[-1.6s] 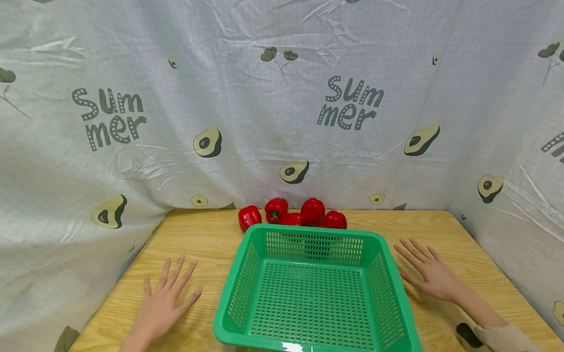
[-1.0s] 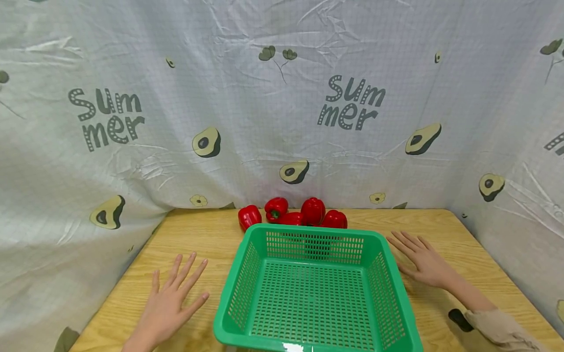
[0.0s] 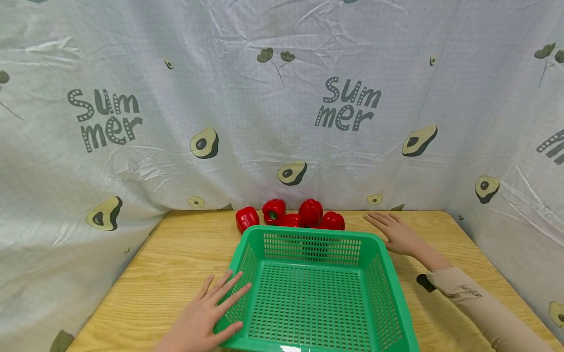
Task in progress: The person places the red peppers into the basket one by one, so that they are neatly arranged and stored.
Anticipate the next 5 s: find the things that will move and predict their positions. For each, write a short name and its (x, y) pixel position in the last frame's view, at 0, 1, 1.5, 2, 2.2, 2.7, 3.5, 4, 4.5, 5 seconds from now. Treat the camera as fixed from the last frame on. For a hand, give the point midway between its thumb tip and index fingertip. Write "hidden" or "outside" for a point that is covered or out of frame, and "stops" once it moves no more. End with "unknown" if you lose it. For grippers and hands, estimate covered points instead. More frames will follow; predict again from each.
red bell pepper: (332, 222) (332, 222) (332, 222) (332, 222) (332, 222) (331, 219) (341, 221) (353, 216) (366, 215) (373, 213)
left hand: (245, 303) (259, 311) stops
right hand: (367, 228) (337, 220) (333, 222) (335, 218) (332, 221) (328, 226) (338, 222) (346, 221) (360, 217) (364, 216)

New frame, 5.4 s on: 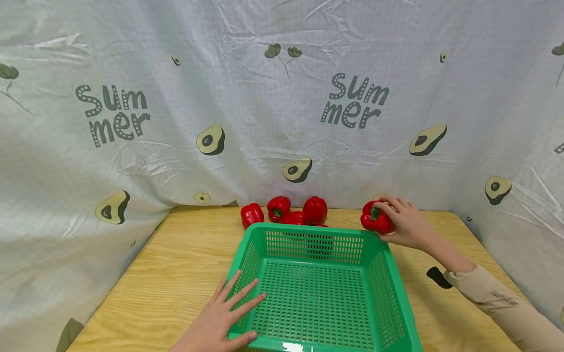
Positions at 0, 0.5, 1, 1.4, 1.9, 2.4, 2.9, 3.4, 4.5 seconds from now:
red bell pepper: (377, 218) (374, 229) (369, 239) (364, 247) (361, 257) (358, 261) stops
right hand: (371, 221) (370, 231) (356, 242) (351, 251) (348, 261) (345, 266) (345, 265) (342, 266) (341, 257)

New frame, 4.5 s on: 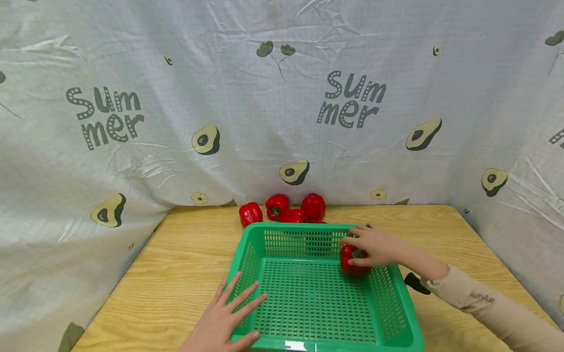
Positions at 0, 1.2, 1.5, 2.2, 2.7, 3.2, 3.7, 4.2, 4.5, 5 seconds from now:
red bell pepper: (313, 207) (313, 207) (313, 207) (314, 204) (316, 207) (320, 202) (329, 202) (334, 203) (339, 205) (346, 211)
left hand: (262, 312) (262, 312) (262, 311) (273, 303) (266, 311) stops
right hand: (340, 254) (322, 193) (316, 200) (307, 208) (310, 211) (315, 204) (325, 203) (327, 207) (331, 211) (343, 216)

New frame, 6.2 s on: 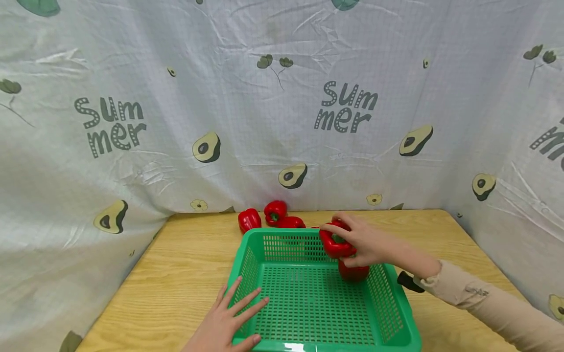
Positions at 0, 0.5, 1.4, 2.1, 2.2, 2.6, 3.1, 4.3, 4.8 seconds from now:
red bell pepper: (337, 240) (328, 247) (320, 256) (323, 261) (323, 262) (322, 264) stops
right hand: (327, 243) (317, 245) (307, 260) (310, 262) (311, 263) (311, 266) (311, 268) (311, 255) (315, 227)

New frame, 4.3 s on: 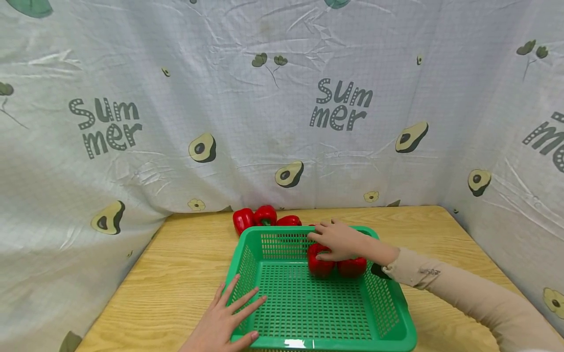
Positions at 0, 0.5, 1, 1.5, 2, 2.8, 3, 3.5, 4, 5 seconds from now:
red bell pepper: hidden (315, 235) (315, 235) (315, 235) (316, 234) (320, 232) (322, 229) (324, 219) (328, 216) (338, 220)
right hand: (309, 249) (312, 223) (314, 213) (313, 226) (312, 225) (315, 225) (317, 223) (322, 218) (324, 216) (332, 224)

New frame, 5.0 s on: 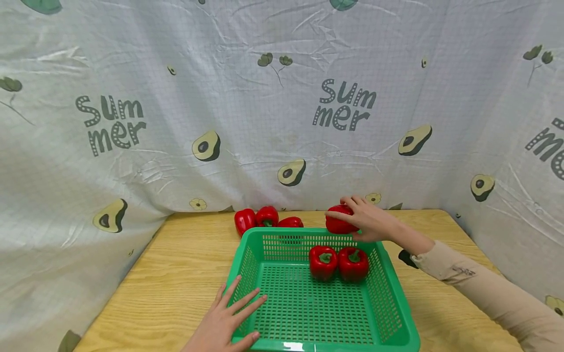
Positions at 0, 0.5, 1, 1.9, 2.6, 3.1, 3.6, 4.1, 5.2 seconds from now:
red bell pepper: (341, 220) (349, 220) (353, 222) (363, 231) (365, 258) (365, 279) (364, 285) (361, 291) (360, 292)
right hand: (335, 223) (341, 227) (344, 229) (351, 238) (354, 259) (355, 281) (352, 286) (350, 292) (349, 291)

